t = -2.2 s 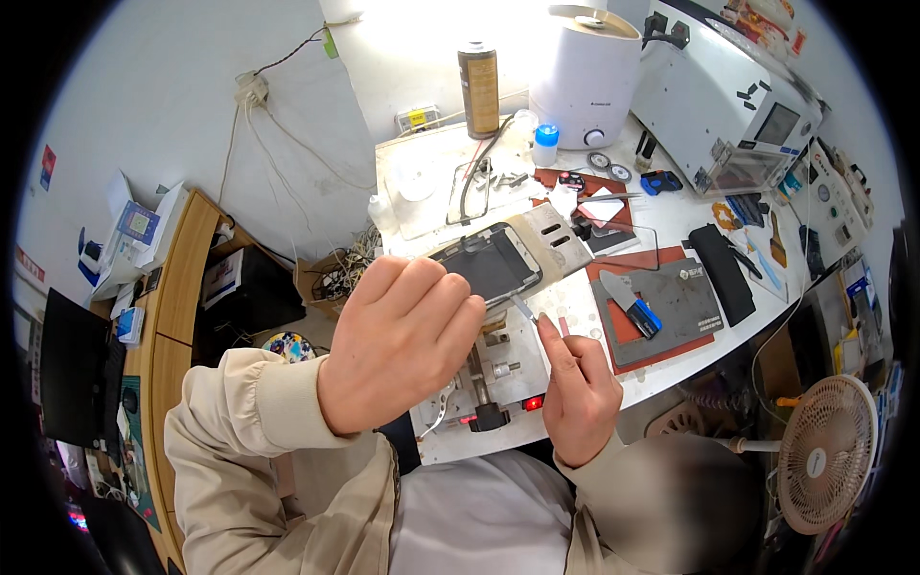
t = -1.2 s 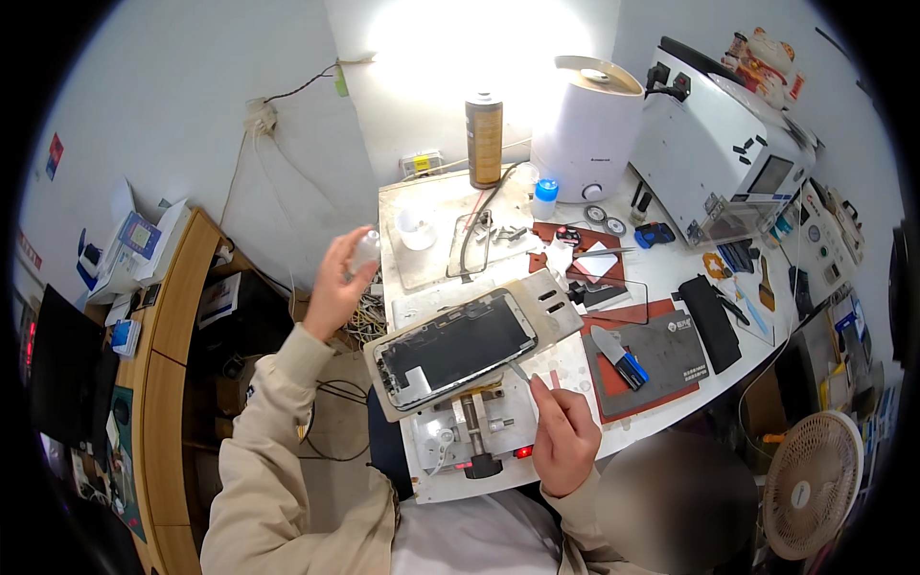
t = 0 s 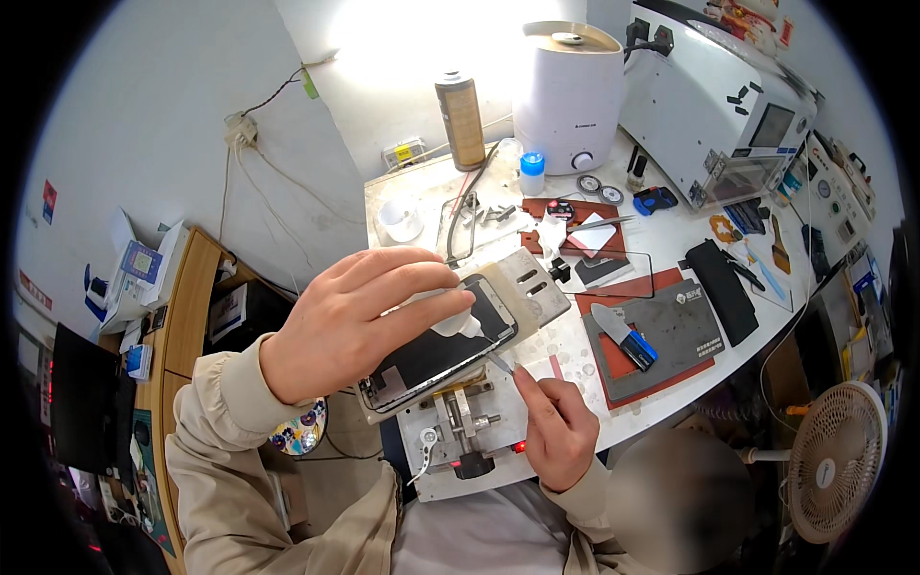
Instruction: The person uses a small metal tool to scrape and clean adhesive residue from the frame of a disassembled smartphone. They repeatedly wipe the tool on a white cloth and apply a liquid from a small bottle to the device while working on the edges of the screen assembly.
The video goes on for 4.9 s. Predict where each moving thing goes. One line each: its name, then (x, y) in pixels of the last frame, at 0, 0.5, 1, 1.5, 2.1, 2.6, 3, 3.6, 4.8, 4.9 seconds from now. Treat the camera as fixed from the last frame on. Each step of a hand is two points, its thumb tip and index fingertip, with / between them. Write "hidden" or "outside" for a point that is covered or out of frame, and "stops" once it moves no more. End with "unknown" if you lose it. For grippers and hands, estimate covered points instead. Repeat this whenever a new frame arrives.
thin metal scraper blade: (509, 369) (508, 369) (510, 369) (516, 368) (541, 364) (529, 365) (525, 366) (509, 358) stops
small translucent squeeze bottle: (443, 312) (446, 313) (444, 315) (361, 247) (384, 255) (404, 248) (397, 254) stops
left hand: (421, 325)/(466, 296) (425, 323)/(467, 295) (423, 323)/(467, 296) (364, 272)/(364, 219) (388, 268)/(375, 245) (409, 272)/(397, 241) (405, 345)/(398, 322) (464, 363)/(440, 355) stops
right hand: (538, 409)/(515, 367) (538, 411)/(516, 367) (540, 406)/(517, 368) (540, 405)/(521, 370) (563, 403)/(542, 367) (558, 403)/(534, 367) (556, 413)/(531, 369) (540, 406)/(519, 360) (531, 394)/(513, 357) (532, 398)/(516, 356)

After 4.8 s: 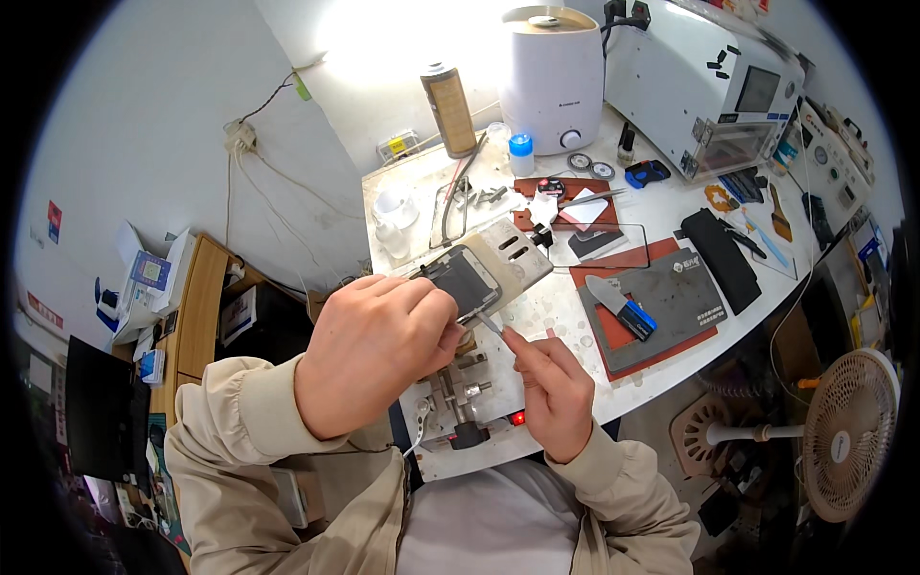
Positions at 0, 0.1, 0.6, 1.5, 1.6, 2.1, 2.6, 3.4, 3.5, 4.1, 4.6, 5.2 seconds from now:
thin metal scraper blade: (499, 331) (500, 330) (508, 326) (511, 323) (510, 322) (512, 322) (514, 322) (591, 311) (588, 311) (554, 354) (610, 314) (612, 275)
left hand: (448, 332)/(430, 323) (448, 331)/(427, 323) (446, 331)/(426, 324) (445, 332)/(424, 324) (446, 331)/(425, 323) (435, 329)/(427, 322) (444, 329)/(424, 321) (454, 372)/(459, 342) (461, 372)/(466, 346) (460, 356)/(457, 350) (462, 358)/(460, 346) (386, 258)/(366, 224)
right hand: (528, 367)/(506, 328) (530, 371)/(507, 326) (536, 368)/(513, 324) (541, 360)/(520, 319) (539, 362)/(520, 321) (543, 359)/(522, 319) (547, 358)/(524, 316) (570, 329)/(579, 292) (578, 336)/(585, 300) (602, 375)/(566, 353) (625, 336)/(608, 308) (633, 293)/(635, 277)

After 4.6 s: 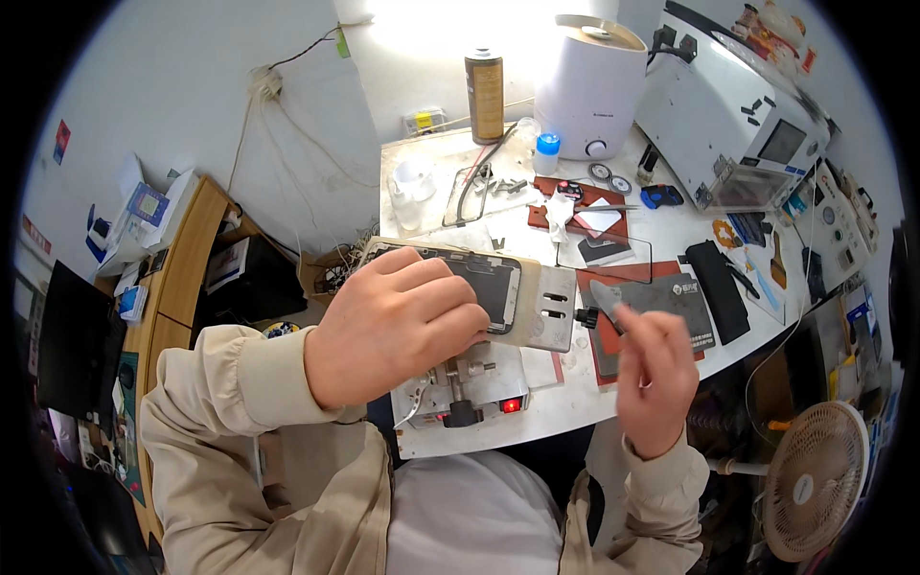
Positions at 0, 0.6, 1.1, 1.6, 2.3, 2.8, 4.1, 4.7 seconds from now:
thin metal scraper blade: (614, 319) (614, 285) (614, 307) stops
small translucent squeeze bottle: (406, 210) (406, 210) (316, 205) (624, 335) (580, 317) (562, 320) (723, 254) (683, 233)
left hand: (469, 336)/(472, 323) (396, 228)/(381, 191) (338, 235)/(315, 180) (468, 352)/(477, 319) (483, 331)/(478, 322) (486, 326)/(483, 317) (483, 329)/(482, 324) (454, 342)/(459, 335)
right hand: (624, 342)/(615, 312) (630, 305)/(635, 291) (597, 410)/(643, 363) (612, 365)/(636, 291) (596, 341)/(587, 290) (594, 341)/(574, 291) (740, 267)/(736, 217) (673, 235)/(692, 219)

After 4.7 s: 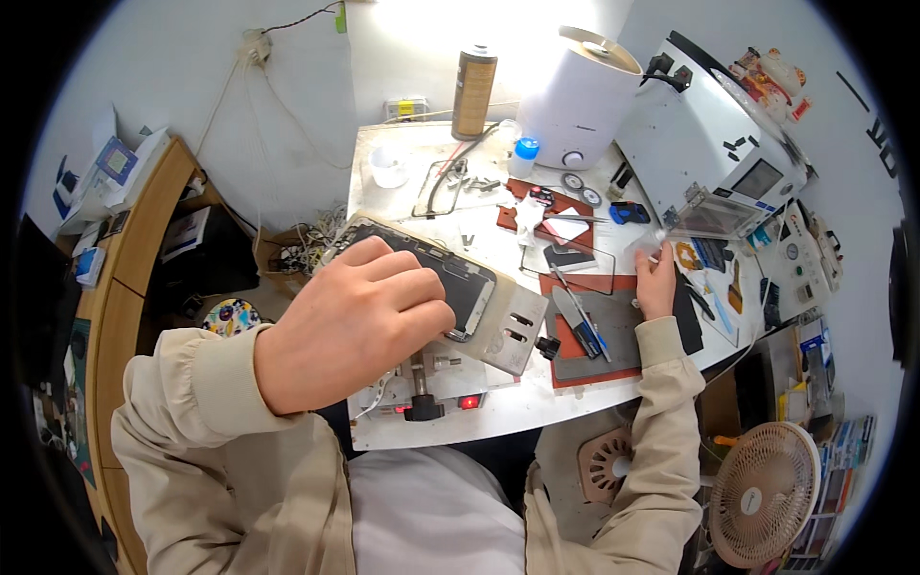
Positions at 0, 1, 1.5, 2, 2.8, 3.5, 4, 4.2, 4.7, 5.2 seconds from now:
thin metal scraper blade: (579, 312) (578, 298) (619, 290) (520, 380) (516, 367) (512, 363) (510, 360) (511, 361) (509, 359) (505, 355)
left hand: (421, 335)/(428, 328) (430, 338)/(453, 327) (430, 332)/(459, 320) (418, 331)/(450, 322) stops
right hand: (636, 251)/(656, 239) (581, 311)/(582, 302) (623, 307)/(619, 281) (554, 398)/(527, 362) (543, 393)/(526, 351) (541, 391)/(523, 350) (541, 391)/(527, 350) (545, 386)/(524, 349) (547, 388)/(523, 350) (536, 395)/(525, 352)

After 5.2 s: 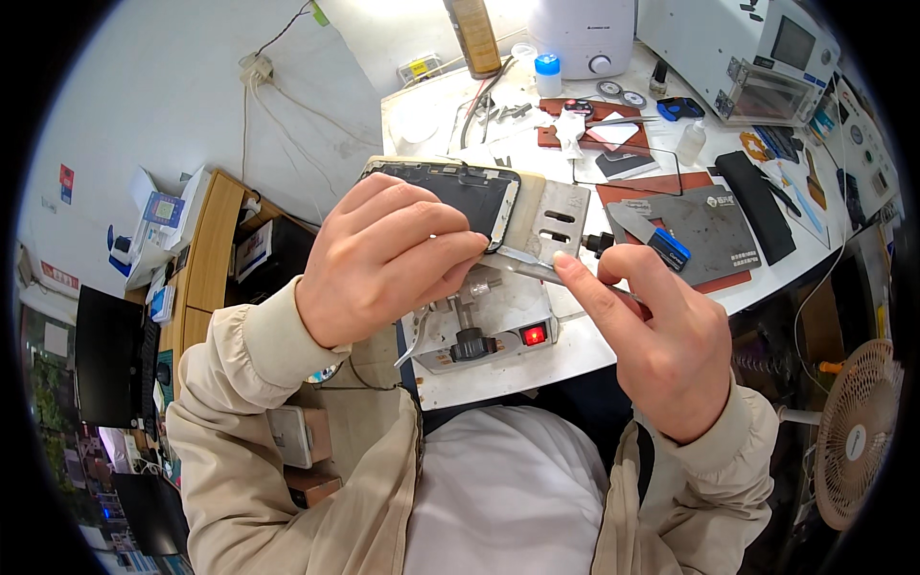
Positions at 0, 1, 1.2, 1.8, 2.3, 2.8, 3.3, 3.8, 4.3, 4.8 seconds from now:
thin metal scraper blade: (546, 264) (547, 265) (548, 265) (547, 265) (547, 265) (547, 266) (655, 239) (626, 191) stops
small translucent squeeze bottle: (690, 141) (690, 141) (690, 141) (690, 141) (690, 141) (690, 141) (690, 141) (690, 141) (619, 166) (545, 195)
right hand: (603, 315)/(574, 260) (602, 318)/(574, 262) (600, 318)/(572, 262) (602, 320)/(572, 261) (598, 321)/(569, 262) (596, 323)/(569, 262) (684, 270)/(672, 238) (691, 170)/(714, 134) (643, 156)/(589, 121) (582, 196)/(520, 172)

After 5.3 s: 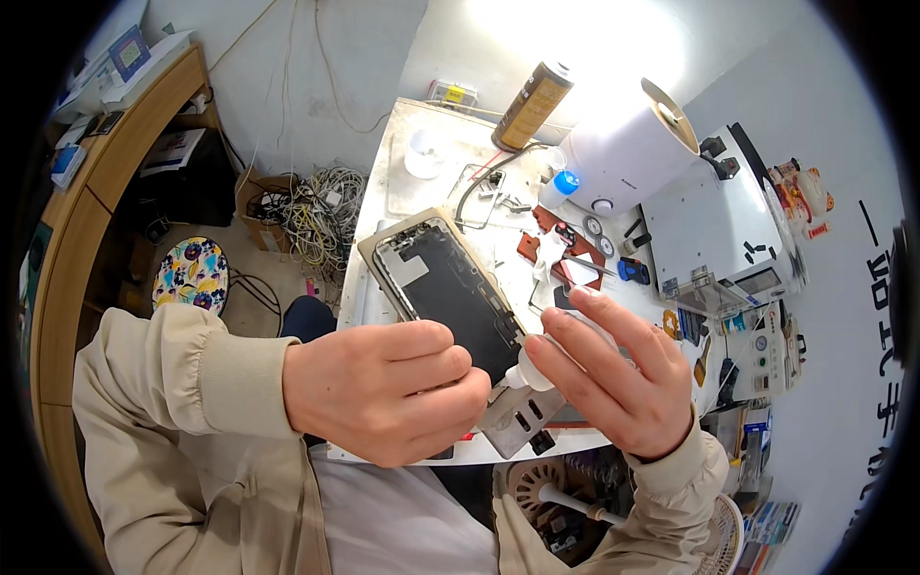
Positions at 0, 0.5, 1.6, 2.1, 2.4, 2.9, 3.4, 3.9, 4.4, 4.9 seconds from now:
thin metal scraper blade: (605, 375) (605, 375) (605, 375) (605, 375) (605, 375) (598, 346) (692, 478) (621, 473) (622, 463) (610, 461)
small translucent squeeze bottle: (553, 364) (573, 340) (601, 329) (631, 307) stops
phone screen assembly in swivel clamp plate: (448, 299) (452, 302) (450, 303) (456, 305) (453, 304) (460, 302) (462, 311) (472, 315) stops
left hand: (453, 397)/(454, 393) (461, 406)/(454, 386) (445, 393)/(453, 391) (446, 393)/(463, 388) (443, 396)/(475, 388) (448, 396)/(484, 390) (444, 401)/(511, 391) (441, 396)/(516, 384) stops
right hand: (566, 353)/(540, 341) (590, 338)/(563, 321) (618, 326)/(613, 295) (618, 309)/(637, 296) (591, 350)/(599, 333) (579, 347)/(581, 342) (577, 434)/(577, 407) (540, 445)/(535, 421) (539, 435)/(535, 413) (534, 444)/(533, 414)

